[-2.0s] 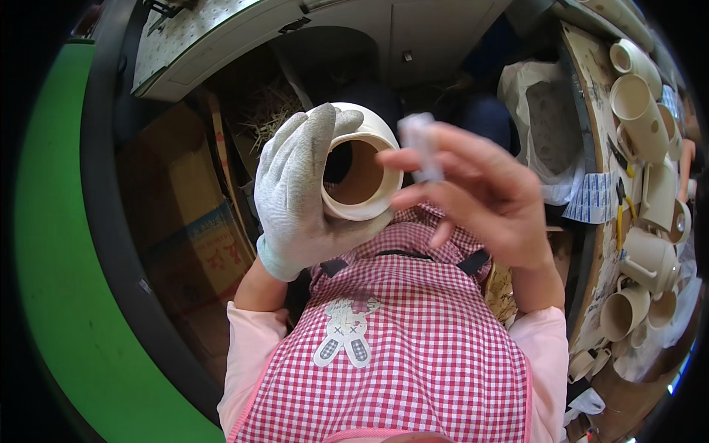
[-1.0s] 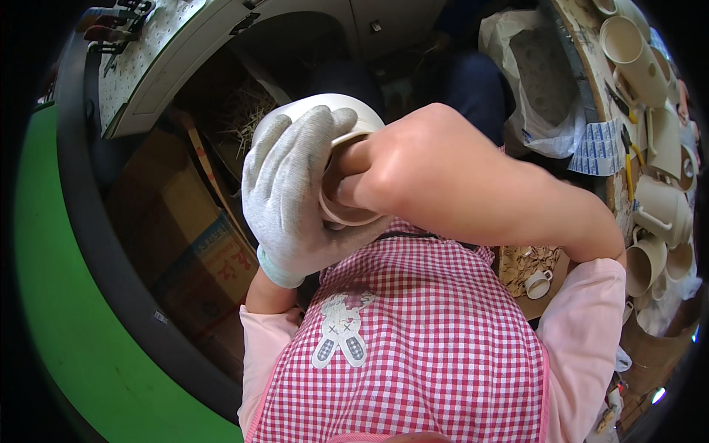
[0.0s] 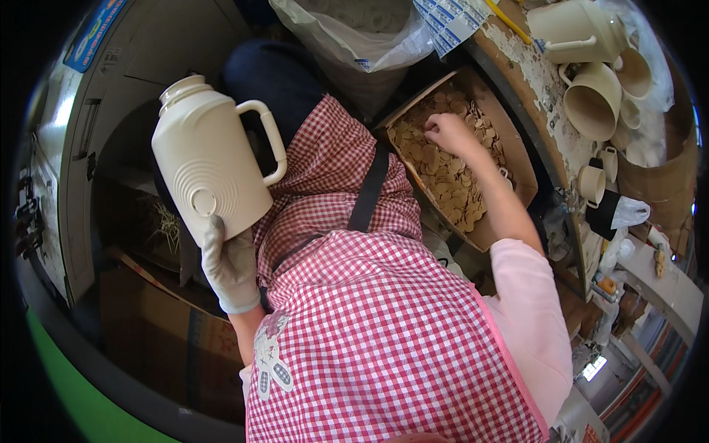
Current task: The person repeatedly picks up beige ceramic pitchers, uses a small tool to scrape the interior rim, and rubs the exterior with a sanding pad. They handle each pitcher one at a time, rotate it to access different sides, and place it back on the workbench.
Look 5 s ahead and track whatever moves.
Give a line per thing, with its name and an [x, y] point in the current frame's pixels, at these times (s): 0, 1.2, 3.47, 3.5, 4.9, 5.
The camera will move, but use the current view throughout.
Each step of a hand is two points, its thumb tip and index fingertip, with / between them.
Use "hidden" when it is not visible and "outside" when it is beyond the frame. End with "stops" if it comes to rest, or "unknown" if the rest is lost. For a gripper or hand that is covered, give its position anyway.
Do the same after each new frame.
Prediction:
beige pitcher with handle: [211, 161] [190, 157] [167, 161] [166, 165] [182, 164] [182, 163]
round tan disc: hidden [211, 186] [162, 192] [161, 191] [181, 160] [184, 159]
left hand: [210, 227]/[209, 197] [216, 201]/[204, 183] [151, 217]/[153, 187] [153, 219]/[156, 186] [180, 190]/[191, 167] [182, 189]/[192, 167]
right hand: [427, 134]/[430, 128] [216, 184]/[215, 174] outside outside [219, 168]/[184, 160] [223, 168]/[188, 158]

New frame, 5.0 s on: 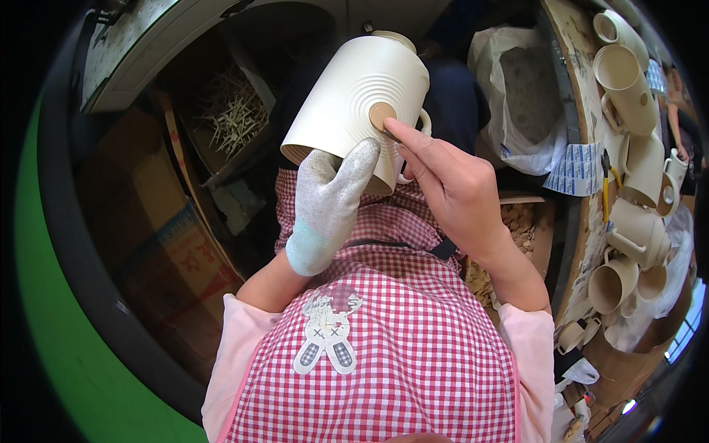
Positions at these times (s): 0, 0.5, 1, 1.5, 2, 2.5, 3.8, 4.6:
beige pitcher with handle: [359, 109] [362, 95] [387, 128] [222, 60] [346, 79] hidden hidden hidden
knife with yellow and black handle: hidden [478, 220] [505, 105] [585, 86] [602, 112] stops
round tan disc: [382, 115] [393, 112] [353, 148] [180, 118] [345, 111] hidden hidden hidden
left hand: [367, 139]/[369, 123] [387, 129]/[389, 140] [343, 144]/[339, 127] [170, 149]/[163, 119] [151, 172]/[169, 132] unknown
right hand: [408, 158]/[394, 122] [414, 156]/[399, 112] [477, 90]/[466, 80] [582, 80]/[591, 74] outside [431, 36]/[423, 36] [421, 71]/[424, 71] [427, 102]/[422, 100]

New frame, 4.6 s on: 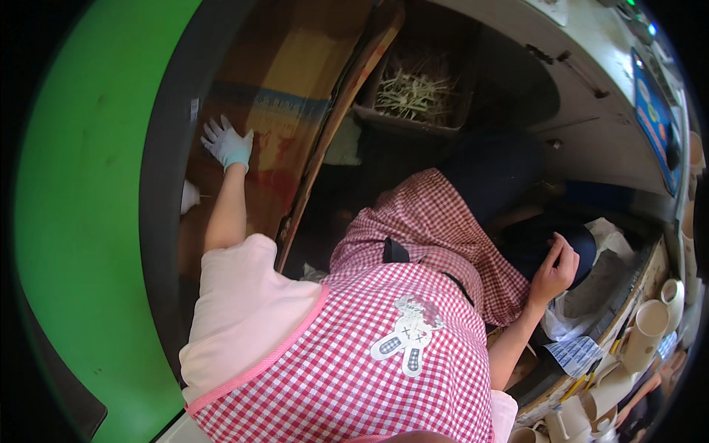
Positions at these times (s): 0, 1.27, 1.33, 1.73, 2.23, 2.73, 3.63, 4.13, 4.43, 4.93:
beige pitcher with handle: [189, 196] [249, 138] [264, 125] [612, 383] [588, 299] [666, 279] [529, 219] [473, 207] [466, 203] [532, 65]
knife with yellow and black handle: [622, 335] [622, 335] [622, 335] [622, 335] [622, 335] [633, 321] [518, 235] [495, 313] [471, 296] [628, 331]
beige cross-shaped plastic sprue: [204, 197] [241, 135] [243, 129] [627, 356] [600, 229] [663, 288] [516, 250] [473, 294] [463, 305] hidden
left hand: [249, 133]/[221, 113] [244, 145]/[234, 132] [259, 136]/[247, 121] [501, 279]/[543, 260] [549, 203]/[550, 194] [559, 246]/[562, 191] [479, 255]/[499, 237] [456, 273]/[466, 262] [451, 278]/[456, 268] [436, 5]/outside
right hand: [559, 240]/[556, 235] [550, 219]/[549, 219] [551, 214]/[550, 209] [576, 240]/[559, 219] [570, 302]/[569, 296] [629, 323]/[631, 319] [511, 246]/[530, 252] [483, 269]/[477, 300] [452, 270]/[456, 297] [621, 326]/[624, 327]

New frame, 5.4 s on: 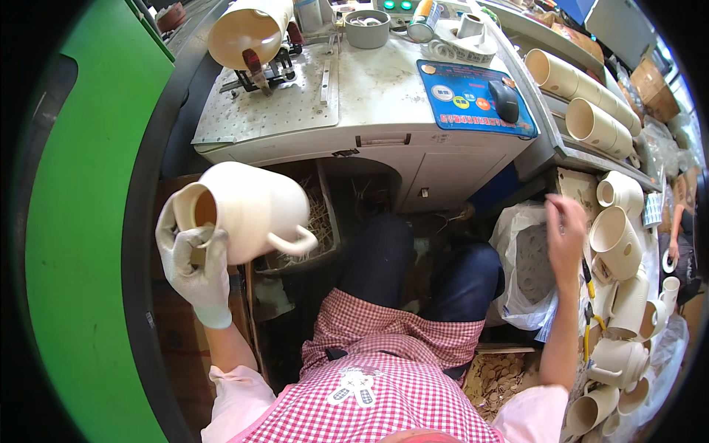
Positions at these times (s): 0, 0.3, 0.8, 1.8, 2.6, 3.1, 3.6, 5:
beige pitcher with handle: [250, 30] [250, 30] outside [578, 120] hidden hidden hidden hidden
beige pitcher with handle: [246, 210] [341, 283] [335, 285] [366, 262] [378, 239] [368, 247] [360, 268] [383, 295]
left hand: [222, 232]/[213, 236] [307, 284]/[296, 268] [302, 295]/[288, 279] [333, 257]/[320, 245] [385, 246]/[364, 239] [337, 225]/[317, 222] [317, 255]/[301, 244] [391, 317]/[383, 262]
right hand: [553, 210]/[553, 204] [304, 55]/[331, 46] [343, 6]/outside [578, 124]/[579, 134] [599, 139]/[598, 140] [600, 141]/[602, 144] [522, 242]/[517, 246] [444, 311]/[441, 281]

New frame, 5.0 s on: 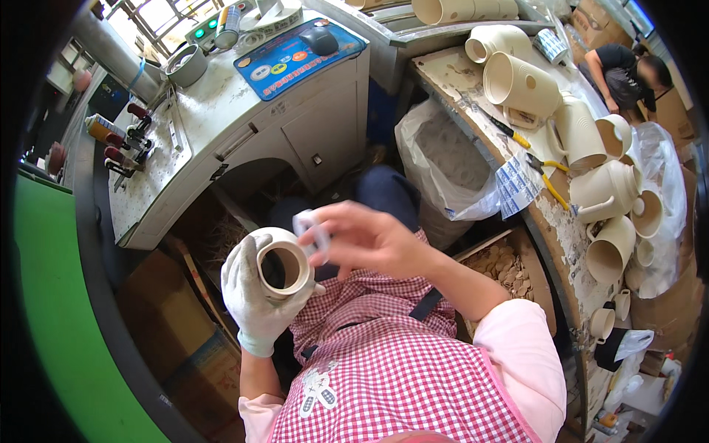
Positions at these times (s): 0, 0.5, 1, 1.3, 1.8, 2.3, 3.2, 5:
beige pitcher with handle: [279, 264] [278, 256] [274, 258] [278, 260] [300, 252] [347, 253] [329, 222] [317, 226]
round tan disc: hidden hidden hidden hidden hidden hidden [464, 260] [319, 253]
left hand: [310, 280]/[250, 235] [331, 282]/[282, 233] [328, 287]/[287, 240] [331, 291]/[289, 243] [322, 282]/[290, 228] [312, 303]/[295, 276] [311, 260]/[323, 243] [324, 258]/[312, 240]
right hand: [337, 246]/[315, 221] [318, 282]/[304, 272] [318, 285]/[300, 276] [327, 282]/[306, 281] [320, 281]/[324, 276] [426, 213]/[421, 206] [467, 258]/[464, 248] [329, 252]/[354, 238]

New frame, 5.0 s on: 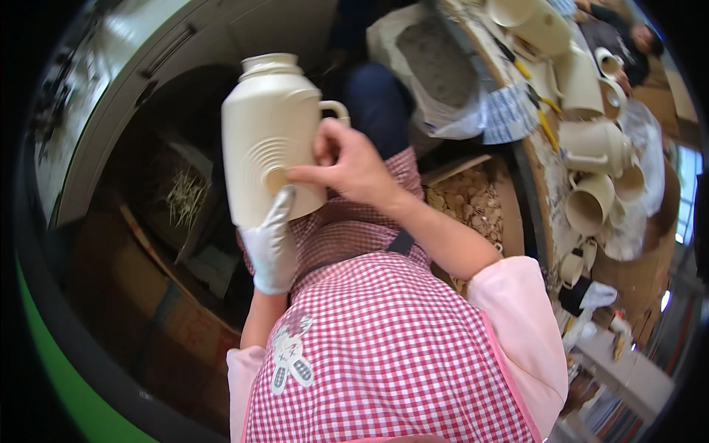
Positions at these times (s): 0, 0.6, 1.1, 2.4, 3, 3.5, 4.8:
beige pitcher with handle: [273, 144] [282, 138] [279, 146] [277, 154] [274, 148] [293, 166] [333, 152]
knife with yellow and black handle: [508, 54] [499, 39] [352, 164] hidden [422, 215] [407, 86] [499, 104]
round tan disc: [277, 179] [274, 157] [264, 160] [283, 152] [298, 138] [268, 195] hidden
left hand: [285, 186]/[267, 162] [280, 170]/[274, 149] [273, 156]/[262, 138] [274, 176]/[282, 161] [299, 158]/[306, 167] [258, 207]/[255, 186] [230, 175]/[254, 176]
right hand: [291, 178]/[321, 157] [502, 42]/[499, 29] [345, 147]/[321, 134] [324, 173]/[290, 155] [348, 171]/[297, 139] [382, 68]/[380, 77] [459, 194]/[469, 89]

